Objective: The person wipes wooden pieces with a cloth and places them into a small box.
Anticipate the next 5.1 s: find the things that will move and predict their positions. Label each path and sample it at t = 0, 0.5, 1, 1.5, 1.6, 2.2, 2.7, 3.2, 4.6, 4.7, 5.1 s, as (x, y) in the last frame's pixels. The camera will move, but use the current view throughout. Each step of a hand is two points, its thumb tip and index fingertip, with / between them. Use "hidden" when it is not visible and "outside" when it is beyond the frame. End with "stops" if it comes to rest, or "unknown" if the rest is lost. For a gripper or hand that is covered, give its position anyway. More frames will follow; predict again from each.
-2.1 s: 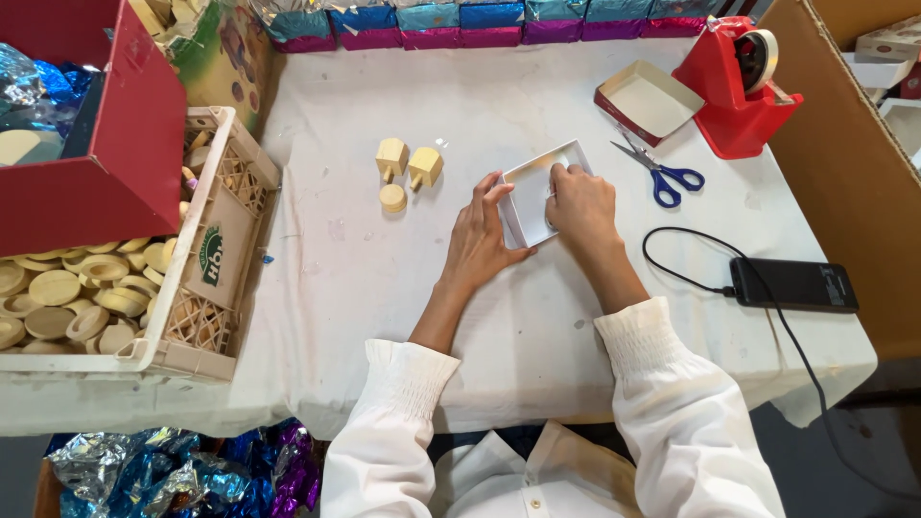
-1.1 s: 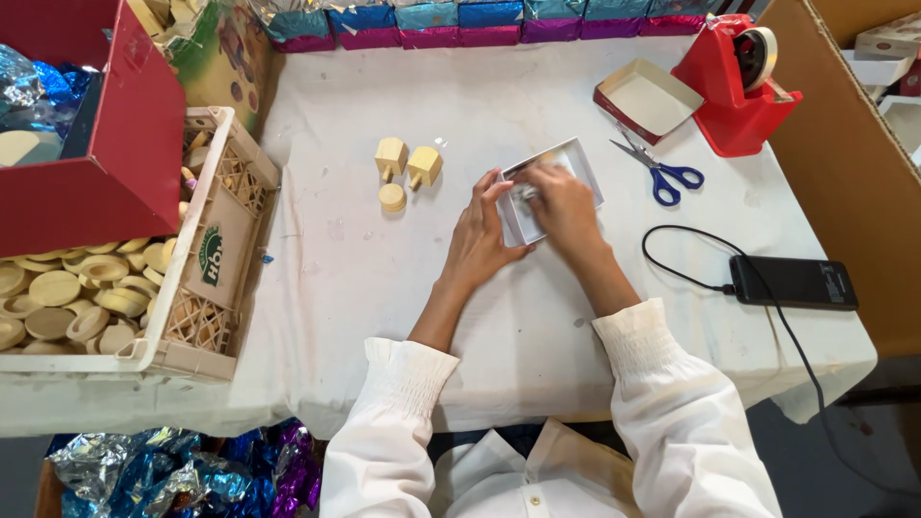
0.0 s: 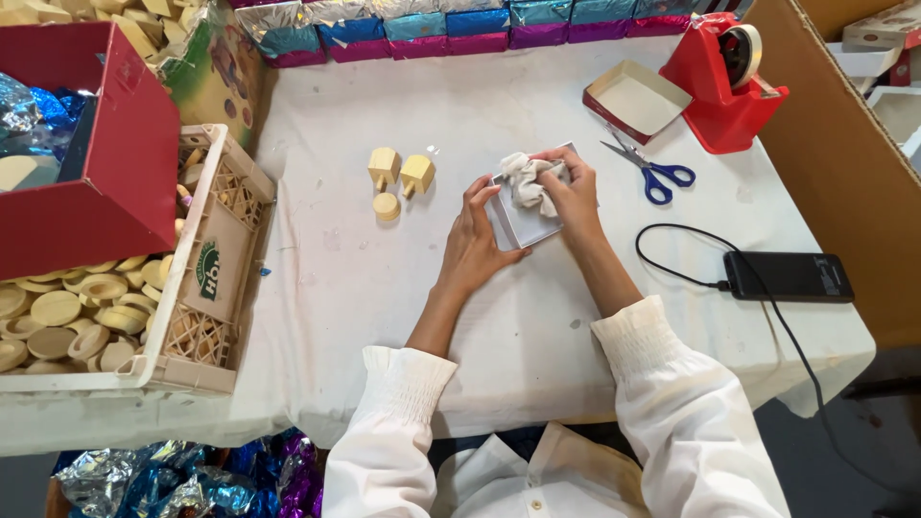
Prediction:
white cloth: (528, 181) (529, 234) (514, 207) (550, 193) (547, 201) (541, 192) (623, 194) (594, 209) (588, 188) (583, 179) (504, 189)
wooden spinning top: (416, 173) (416, 173) (416, 173) (416, 173) (416, 173) (416, 173) (416, 173) (416, 173) (446, 192) (469, 198) (480, 202)
left hand: (530, 253)/(495, 186) (530, 247)/(488, 186) (528, 249)/(489, 185) (528, 253)/(501, 190) (528, 253)/(500, 191) (525, 249)/(488, 186) (506, 229)/(459, 168) (510, 226)/(468, 171) (440, 186)/(439, 174) (451, 185)/(446, 169) (459, 188)/(445, 178)
right hand: (533, 176)/(530, 164) (526, 224)/(517, 216) (514, 216)/(501, 190) (547, 197)/(553, 181) (545, 202)/(552, 191) (560, 169)/(546, 165) (643, 142)/(640, 165) (579, 177)/(587, 177) (588, 139)/(585, 166) (585, 139)/(579, 161) (494, 209)/(487, 170)

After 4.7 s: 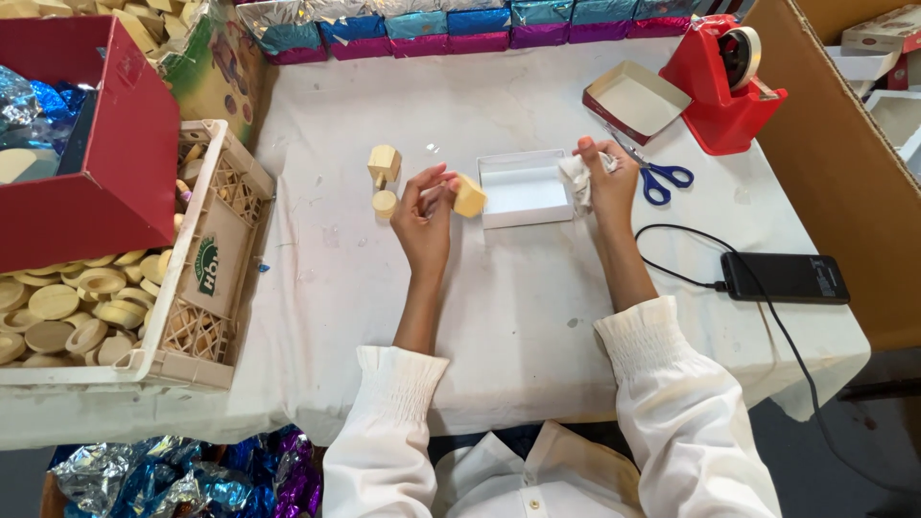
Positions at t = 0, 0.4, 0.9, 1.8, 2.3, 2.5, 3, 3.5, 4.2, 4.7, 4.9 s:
white cloth: (580, 178) (501, 187) (522, 191) (528, 186) (548, 190) (523, 194) (536, 181) (516, 177) (539, 177) (533, 196) (533, 191)
wooden spinning top: (466, 196) (477, 200) (498, 191) (507, 180) (558, 159) (502, 194) (502, 190) (498, 196) (499, 189) (520, 209) (526, 212)
left hand: (448, 182)/(443, 167) (456, 186)/(442, 176) (472, 190)/(457, 178) (480, 192)/(453, 180) (497, 215)/(477, 182) (489, 195)/(477, 171) (473, 188)/(476, 185) (478, 193)/(478, 188) (472, 192)/(470, 189) (499, 207)/(494, 202) (507, 212)/(503, 206)
right hand: (582, 138)/(576, 160) (490, 207)/(485, 168) (514, 177)/(498, 169) (506, 192)/(517, 168) (580, 149)/(562, 150) (495, 206)/(506, 180) (515, 175)/(515, 168) (513, 180)/(514, 149) (561, 154)/(536, 153) (525, 178)/(525, 194) (536, 170)/(534, 192)

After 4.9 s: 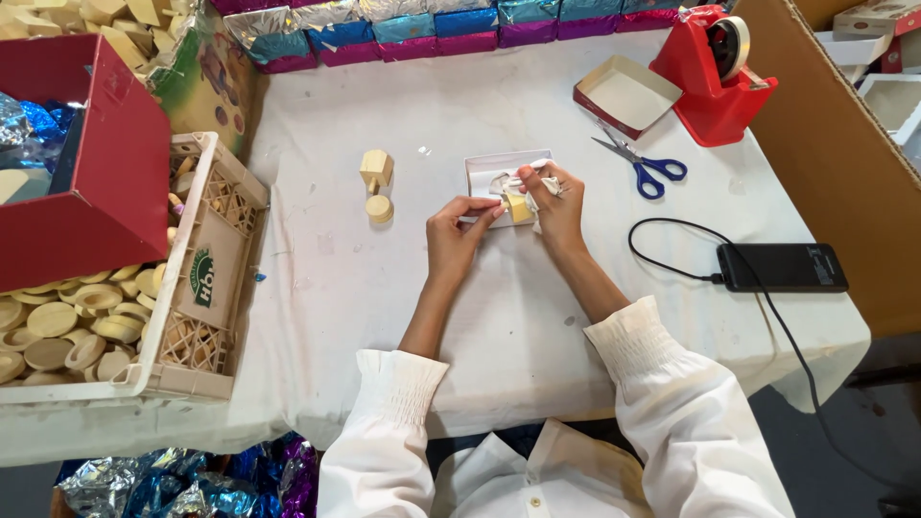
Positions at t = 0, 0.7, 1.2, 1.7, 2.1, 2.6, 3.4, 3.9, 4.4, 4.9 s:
white cloth: (524, 187) (533, 189) (495, 208) (506, 197) (531, 189) (592, 183) (567, 183) (578, 174) (557, 185) (514, 223)
wooden spinning top: (517, 209) (516, 233) (488, 223) (499, 217) (504, 217) (470, 190) stops
left hand: (498, 209)/(494, 204) (507, 221)/(504, 215) (468, 196)/(456, 199) (479, 200)/(468, 202) (482, 203)/(469, 205) (440, 185)/(429, 192) (425, 181)/(416, 192) stops
right hand: (525, 167)/(525, 188) (564, 150)/(544, 173) (474, 202)/(465, 185) (503, 176)/(495, 192) (519, 169)/(525, 175) (588, 132)/(590, 167) (545, 179)/(557, 183) (558, 143)/(573, 179) (559, 144)/(551, 141) (477, 217)/(481, 175)

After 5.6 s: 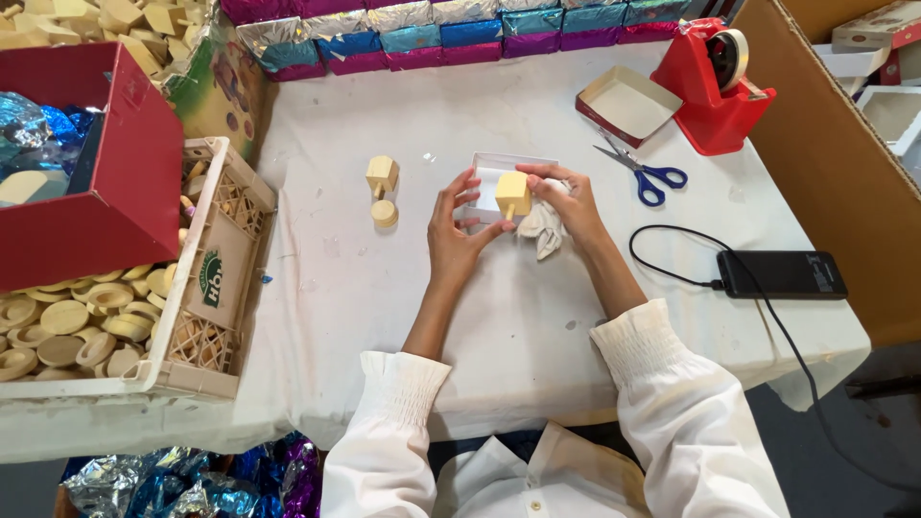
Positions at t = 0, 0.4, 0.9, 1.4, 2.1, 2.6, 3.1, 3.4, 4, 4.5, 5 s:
small white box: (514, 187) (514, 187) (518, 189) (523, 196) (528, 200) (516, 198) stops
white cloth: (544, 223) (551, 224) (574, 224) (580, 227) (579, 231) (576, 229) (578, 227) (579, 227) (583, 210) (593, 177) (592, 185)
wooden spinning top: (512, 193) (505, 204) (491, 187) (510, 186) (530, 191) (494, 192) stops
left hand: (512, 226)/(474, 174) (529, 237)/(484, 176) (516, 216)/(473, 158) (514, 214)/(490, 136) (535, 204)/(527, 178) (494, 214)/(493, 178) (484, 216)/(484, 177) (488, 196)/(481, 157) (400, 212)/(359, 177) (495, 191)/(479, 155) (387, 211)/(351, 186)
right hand: (530, 180)/(519, 171) (544, 170)/(536, 178) (555, 186)/(566, 173) (559, 190)/(569, 176) (560, 191)/(569, 177) (559, 192)/(568, 176) (558, 191)/(568, 177) (560, 192)/(570, 176) (568, 158)/(583, 161) (639, 144)/(618, 143) (627, 144)/(612, 149)

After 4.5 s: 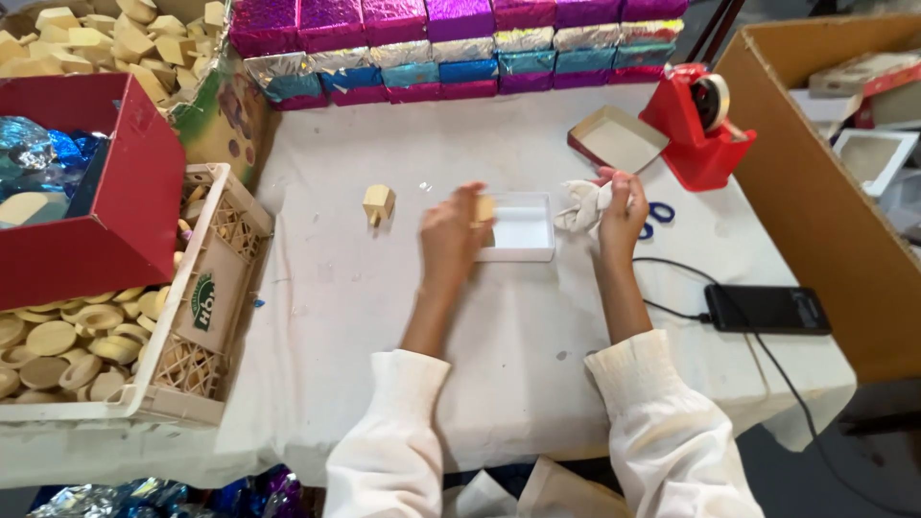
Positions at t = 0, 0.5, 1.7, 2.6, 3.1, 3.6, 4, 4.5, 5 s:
white cloth: (581, 206) (581, 213) (552, 196) (531, 203) (567, 206) (575, 198) (546, 214) (549, 192) (551, 205)
wooden spinning top: (377, 203) (377, 203) (550, 215) (530, 218) (546, 223) (536, 222) (530, 229) (534, 216) (541, 232)
left hand: (488, 218)/(472, 185) (386, 236)/(352, 212) (531, 235)/(527, 222) (528, 238)/(518, 234) (543, 244)/(530, 227) (544, 240)/(522, 210) (541, 243)/(519, 213) (538, 242)/(523, 209) (543, 248)/(527, 206)
right hand: (623, 176)/(604, 174) (612, 176)/(599, 180) (583, 179)/(556, 177) (538, 203)/(533, 178) (556, 188)/(563, 185) (583, 178)/(572, 162) (535, 198)/(523, 187) (562, 187)/(548, 176) (548, 191)/(543, 195)

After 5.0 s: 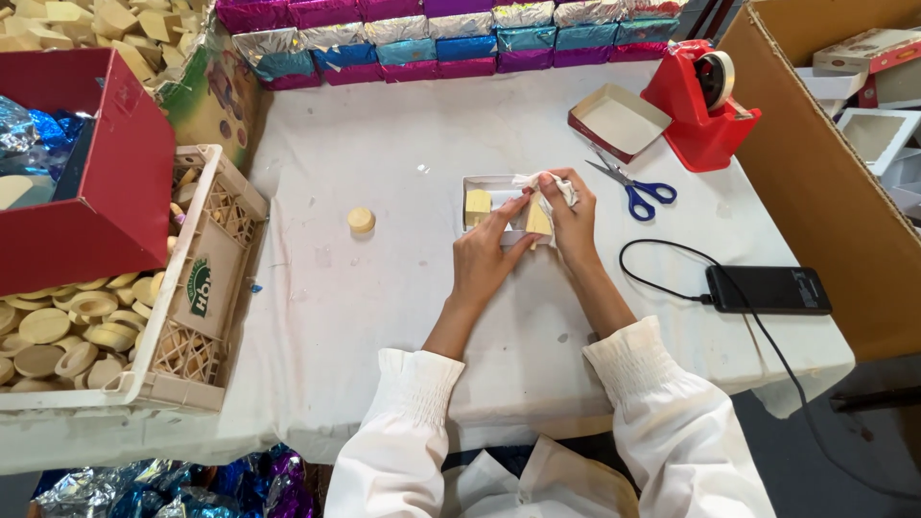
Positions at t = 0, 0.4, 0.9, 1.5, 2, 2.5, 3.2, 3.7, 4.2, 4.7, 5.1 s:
white cloth: (547, 191) (538, 195) (526, 206) (548, 196) (566, 189) (552, 188) (545, 170) (539, 187) (508, 204) (530, 181) (553, 173)
wooden spinning top: (537, 220) (538, 234) (515, 205) (533, 215) (548, 225) (519, 206) (532, 197) (527, 216) (493, 217) (510, 209) (534, 212)
left hand: (538, 236)/(523, 193) (547, 253)/(538, 198) (527, 237)/(504, 180) (535, 231)/(517, 196) (548, 242)/(535, 196) (523, 224)/(502, 191) (537, 229)/(513, 184) (537, 242)/(508, 193) (515, 225)/(482, 198) (529, 229)/(498, 199) (532, 229)/(516, 194)
right hand: (544, 177)/(539, 181) (545, 178)/(541, 181) (515, 200)/(508, 190) (552, 175)/(538, 192) (599, 162)/(565, 177) (581, 175)/(559, 168) (550, 173)/(539, 159) (537, 180)/(534, 169) (528, 198)/(520, 161) (522, 189)/(518, 180) (545, 176)/(546, 174)

